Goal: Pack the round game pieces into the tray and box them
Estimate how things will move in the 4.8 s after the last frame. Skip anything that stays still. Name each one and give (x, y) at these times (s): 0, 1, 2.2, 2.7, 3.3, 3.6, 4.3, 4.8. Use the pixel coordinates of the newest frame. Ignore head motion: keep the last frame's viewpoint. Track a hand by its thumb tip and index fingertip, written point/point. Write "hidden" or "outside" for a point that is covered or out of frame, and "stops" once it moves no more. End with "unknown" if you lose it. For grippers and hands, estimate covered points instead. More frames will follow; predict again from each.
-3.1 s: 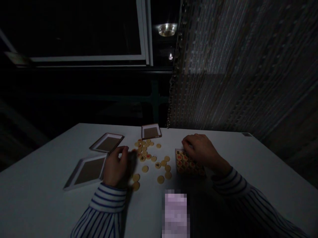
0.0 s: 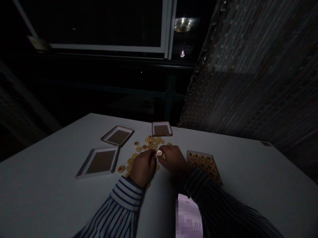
round wooden game piece with red character: (160, 153) (160, 155) (187, 155) (188, 153) (190, 156) stops
left hand: (154, 157)/(157, 152) (158, 153)/(160, 153) (187, 153)/(186, 152) (187, 152)/(186, 151) (189, 155)/(188, 153) stops
right hand: (160, 154)/(161, 153) (160, 156)/(160, 154) (198, 152)/(194, 152) (200, 150)/(196, 149) (196, 155)/(191, 155) stops

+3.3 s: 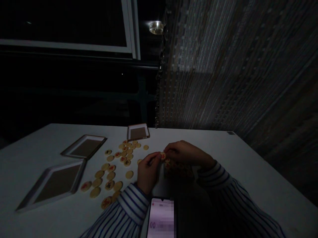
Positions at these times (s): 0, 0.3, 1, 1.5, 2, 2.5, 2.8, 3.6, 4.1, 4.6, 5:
right hand: (168, 154)/(164, 154) (167, 154)/(164, 154) (167, 154)/(162, 156) (167, 154)/(163, 155) (168, 153)/(163, 154) (167, 154)/(162, 153) (167, 154)/(162, 153) (166, 155)/(161, 155) (167, 152)/(161, 150) (167, 153)/(161, 153) (164, 154)/(158, 150)

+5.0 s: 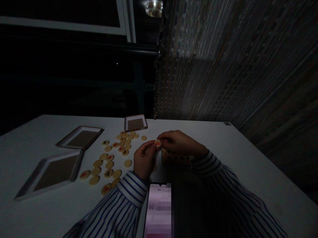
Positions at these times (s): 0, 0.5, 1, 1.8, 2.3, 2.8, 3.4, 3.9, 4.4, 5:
round wooden game piece with red character: (158, 143) (158, 143) (162, 140) (167, 141) (167, 142) stops
left hand: (156, 144)/(156, 142) (156, 144)/(155, 141) (159, 147)/(159, 143) (168, 163)/(167, 157) (168, 164)/(166, 157) (168, 163)/(166, 156) (168, 163)/(166, 157) (168, 163)/(166, 157) (168, 164)/(166, 157) (165, 160)/(164, 153)
right hand: (162, 144)/(156, 140) (159, 146)/(155, 140) (163, 142)/(160, 138) (168, 143)/(167, 140) (168, 144)/(167, 142) (168, 144)/(167, 143) (166, 143)/(166, 144) (167, 144)/(166, 145) (167, 144)/(165, 145) (169, 138)/(167, 137)

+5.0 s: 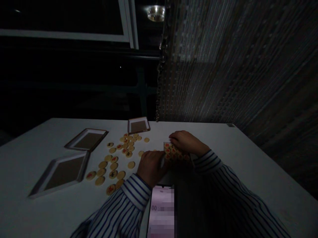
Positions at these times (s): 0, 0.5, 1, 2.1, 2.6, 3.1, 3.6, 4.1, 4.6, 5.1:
round wooden game piece with dark character: (126, 136) (126, 136) hidden hidden (122, 133) (120, 132) (123, 141) (135, 146) (152, 142) (161, 146)
left hand: (167, 161)/(167, 155) (135, 145)/(134, 141) (118, 146)/(118, 141) (117, 146)/(118, 141) (116, 145)/(118, 140) (114, 143)/(114, 137) (121, 141)/(123, 140) (135, 147)/(136, 144) (152, 142)/(152, 139) (159, 146)/(159, 143)
right hand: (171, 140)/(169, 139) (167, 141)/(165, 140) (139, 133)/(141, 134) (126, 135)/(128, 134) (125, 134)/(126, 133) (124, 135)/(120, 130) (126, 144)/(123, 140) (138, 151)/(134, 142) (162, 140)/(156, 136) (165, 144)/(161, 140)

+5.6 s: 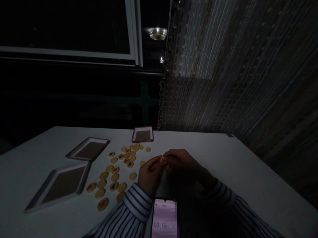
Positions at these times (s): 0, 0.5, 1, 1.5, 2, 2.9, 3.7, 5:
round wooden game piece with dark character: (162, 160) (161, 161) (162, 160) (162, 160) (162, 161) (162, 158) (163, 151) (175, 155)
left hand: (166, 162)/(164, 158) (164, 161)/(162, 160) (160, 160)/(161, 159) (161, 160)/(160, 158) (161, 160)/(161, 158) (161, 159)/(160, 157) (161, 159)/(159, 155) (170, 174)/(171, 168)
right hand: (165, 159)/(163, 159) (165, 159)/(162, 160) (166, 161)/(162, 160) (165, 160)/(162, 159) (166, 161)/(162, 159) (165, 162)/(160, 156) (165, 156)/(161, 149) (177, 157)/(175, 155)

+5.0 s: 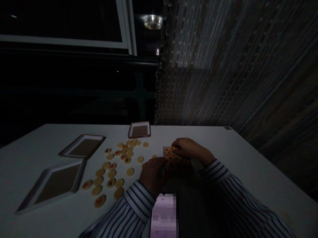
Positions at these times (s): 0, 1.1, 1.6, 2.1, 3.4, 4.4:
left hand: (169, 168)/(169, 162) (169, 168)/(168, 161) (168, 168)/(168, 161) (168, 169)/(169, 161) (134, 148)/(134, 146) (125, 144)/(124, 146)
right hand: (175, 151)/(173, 149) (176, 150)/(172, 149) (176, 151)/(172, 149) (176, 150)/(172, 150) (167, 145)/(163, 144) (150, 148)/(147, 148)

